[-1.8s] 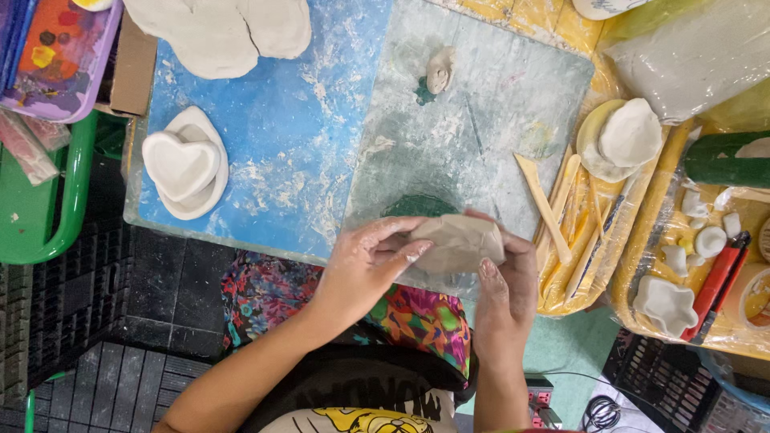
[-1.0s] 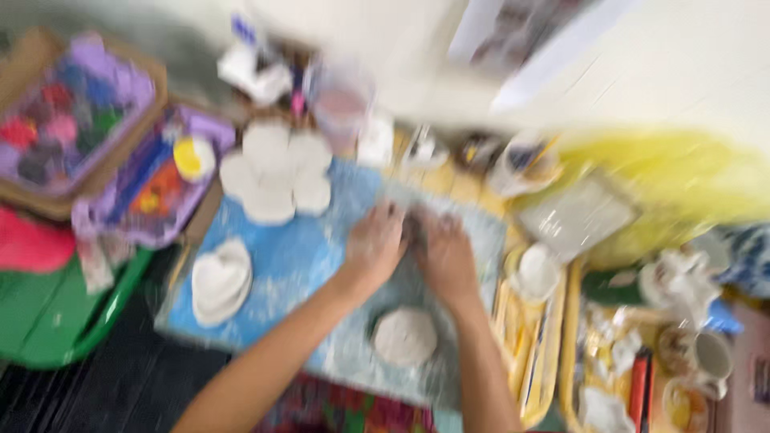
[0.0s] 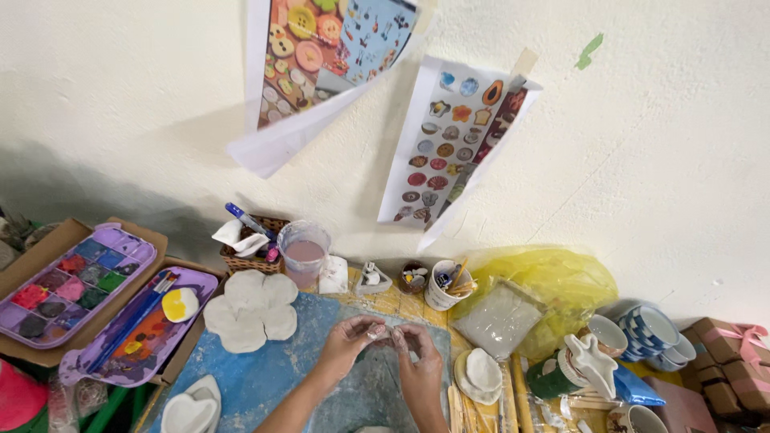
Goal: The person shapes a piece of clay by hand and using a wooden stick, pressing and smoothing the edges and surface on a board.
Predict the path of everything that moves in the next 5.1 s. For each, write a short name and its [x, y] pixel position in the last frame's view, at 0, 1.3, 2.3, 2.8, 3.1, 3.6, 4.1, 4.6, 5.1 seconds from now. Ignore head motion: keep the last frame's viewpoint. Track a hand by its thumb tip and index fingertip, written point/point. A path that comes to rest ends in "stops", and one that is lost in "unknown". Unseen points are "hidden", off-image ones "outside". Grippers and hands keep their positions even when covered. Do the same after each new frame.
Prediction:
flat oval gray clay slab: [374, 431] hidden hidden [378, 413] [370, 391] [382, 406] [367, 426] [359, 429] [355, 428]
small gray clay lump: [383, 333] [353, 346] stops
left hand: [381, 329]/[386, 324] [372, 360]/[378, 301] [314, 339]/[349, 319] outside/[379, 373] outside/[361, 348] [374, 402]/[382, 373] [360, 393]/[359, 357] [295, 380]/[323, 340] [323, 388]/[348, 335]
right hand: [397, 337]/[400, 331] [392, 333]/[383, 317] [354, 378]/[363, 341] [430, 388]/[450, 356] [402, 404]/[411, 372] [404, 399]/[392, 368] [413, 401]/[398, 373] [420, 395]/[405, 363] [414, 398]/[411, 366]

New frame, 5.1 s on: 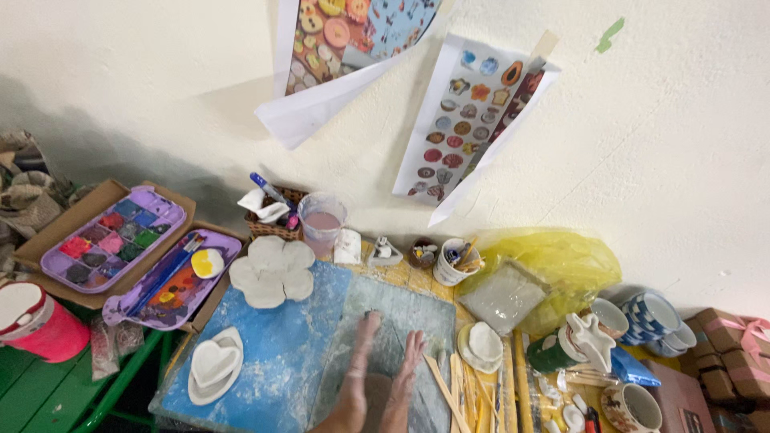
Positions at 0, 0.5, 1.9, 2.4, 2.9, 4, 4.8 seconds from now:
flat wooden sculpting stick: [446, 393] [446, 393] [446, 393] [446, 393] [455, 395] [414, 418] [416, 432]
left hand: [351, 356]/[373, 310] [347, 341]/[363, 309] [355, 370]/[373, 327] [350, 373]/[373, 342] [398, 406]/[402, 374] [361, 398]/[381, 366] [361, 400]/[381, 372]
right hand: [432, 376]/[428, 348] [442, 377]/[451, 339] [438, 387]/[427, 350] [433, 393]/[416, 364] [457, 409]/[464, 399] outside/[416, 417] outside/[420, 432]

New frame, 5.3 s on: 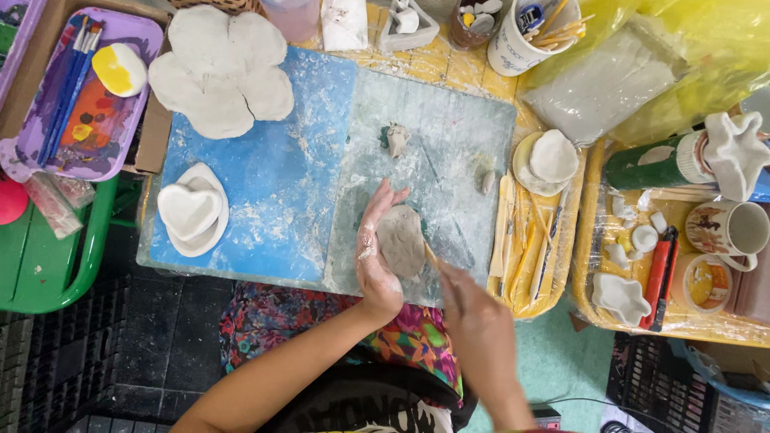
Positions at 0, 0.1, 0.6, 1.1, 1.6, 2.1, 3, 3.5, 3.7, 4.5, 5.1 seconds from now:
flat oval gray clay slab: [401, 241] [401, 240] [400, 240] [401, 239] [399, 236] [404, 242] [403, 251] [402, 246] [399, 245] [401, 257] [404, 256]
flat wooden sculpting stick: [439, 269] [463, 261] [441, 248] [438, 256] [430, 262] [440, 289] [457, 289] [435, 305] [449, 302] [439, 259] [430, 247]
left hand: [367, 236]/[392, 195] [366, 235]/[390, 196] [369, 241]/[391, 194] [370, 237]/[391, 192] [371, 238]/[391, 192] [381, 231]/[403, 194] [386, 289]/[439, 221] [398, 283]/[415, 214] [420, 276]/[384, 208] [355, 268]/[364, 210] [373, 257]/[381, 206]
right hand: [445, 284]/[446, 270] [465, 273]/[463, 261] [441, 255]/[441, 240] [437, 266]/[438, 249] [431, 282]/[432, 261] [445, 309]/[450, 291] [465, 307]/[469, 291] [447, 325]/[450, 305] [460, 321]/[465, 301] [445, 289]/[444, 253] [438, 277]/[438, 247]

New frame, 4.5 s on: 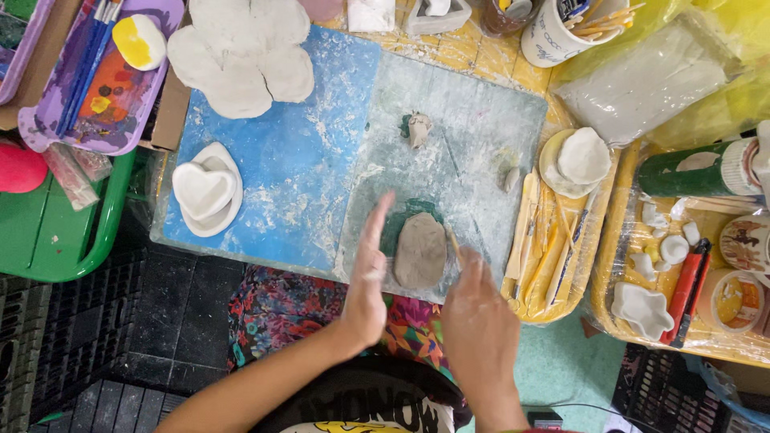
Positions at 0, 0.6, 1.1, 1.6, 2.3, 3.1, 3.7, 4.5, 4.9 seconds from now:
flat oval gray clay slab: [420, 251] [424, 250] [425, 252] [428, 254] [433, 252] [432, 252] [438, 248] [433, 237] [440, 239]
flat wooden sculpting stick: [457, 254] [446, 239] [446, 240] [449, 243] [460, 249] [461, 255] [469, 267] [503, 281] [514, 239]
left hand: [373, 260]/[384, 198] [391, 249]/[401, 195] [398, 257]/[408, 201] [398, 258]/[408, 198] [402, 255]/[407, 195] [403, 253]/[408, 195] [409, 251]/[417, 191] [439, 273]/[436, 209] [444, 263]/[455, 191]
right hand: [461, 285]/[463, 248] [456, 273]/[458, 241] [459, 265]/[455, 237] [457, 268]/[451, 239] [469, 279]/[460, 245] [470, 278]/[463, 255] [471, 284]/[471, 259] [500, 291]/[504, 267] [489, 270]/[504, 228]

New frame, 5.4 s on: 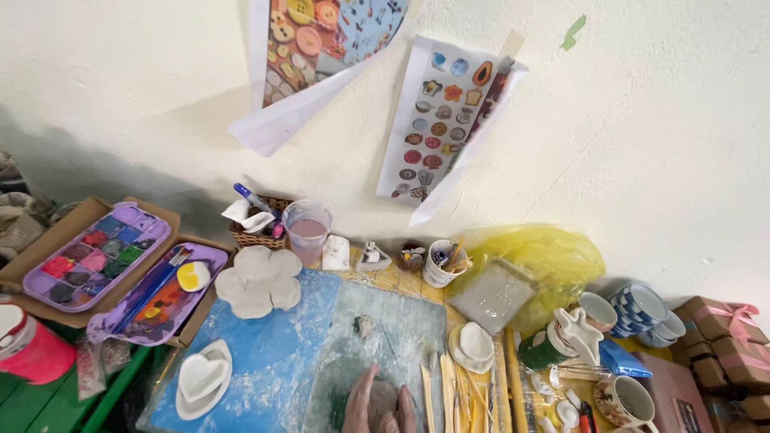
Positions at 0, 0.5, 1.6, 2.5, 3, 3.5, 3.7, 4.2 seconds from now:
flat oval gray clay slab: [383, 403] [379, 376] [403, 313] [395, 337] [399, 337] [397, 350] [398, 346] [405, 344]
flat wooden sculpting stick: [427, 399] [427, 399] [427, 399] [427, 399] [427, 399] [442, 331] [445, 334] [458, 359]
left hand: [398, 384]/[371, 359] [366, 352]/[357, 318] [360, 301]/[359, 255] [368, 312]/[371, 265] [415, 361]/[411, 295] [401, 391]/[427, 329] [375, 380]/[424, 329] [417, 380]/[396, 310]
right hand: [379, 383]/[389, 352] [402, 344]/[405, 321] [448, 314]/[443, 276] [454, 327]/[444, 286] [417, 343]/[415, 315] [444, 343]/[455, 335] [452, 346]/[456, 342] [464, 371]/[468, 361]

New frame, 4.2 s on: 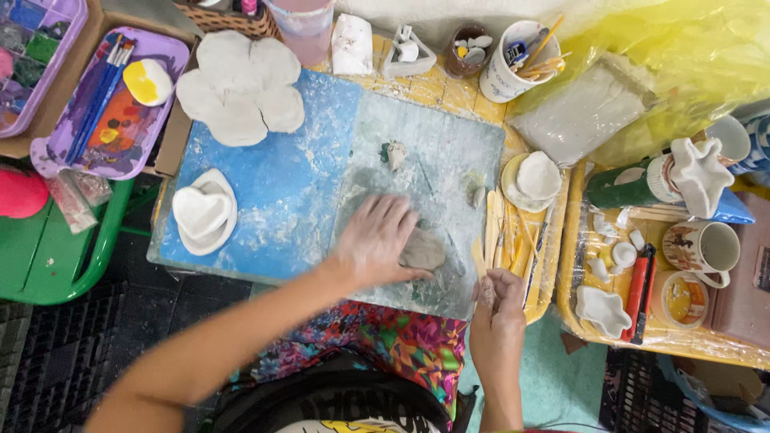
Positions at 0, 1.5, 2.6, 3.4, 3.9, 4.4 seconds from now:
flat wooden sculpting stick: [481, 271] [444, 244] [433, 234] [431, 238] [431, 245] [427, 258]
left hand: [429, 287]/[409, 211] [424, 272]/[429, 242] [422, 277]/[432, 250] [425, 276]/[399, 239] stops
right hand: [484, 280]/[490, 270] [447, 246]/[446, 233] [449, 249]/[441, 233] [442, 261]/[441, 240] [442, 275]/[433, 236] [440, 289]/[430, 249]

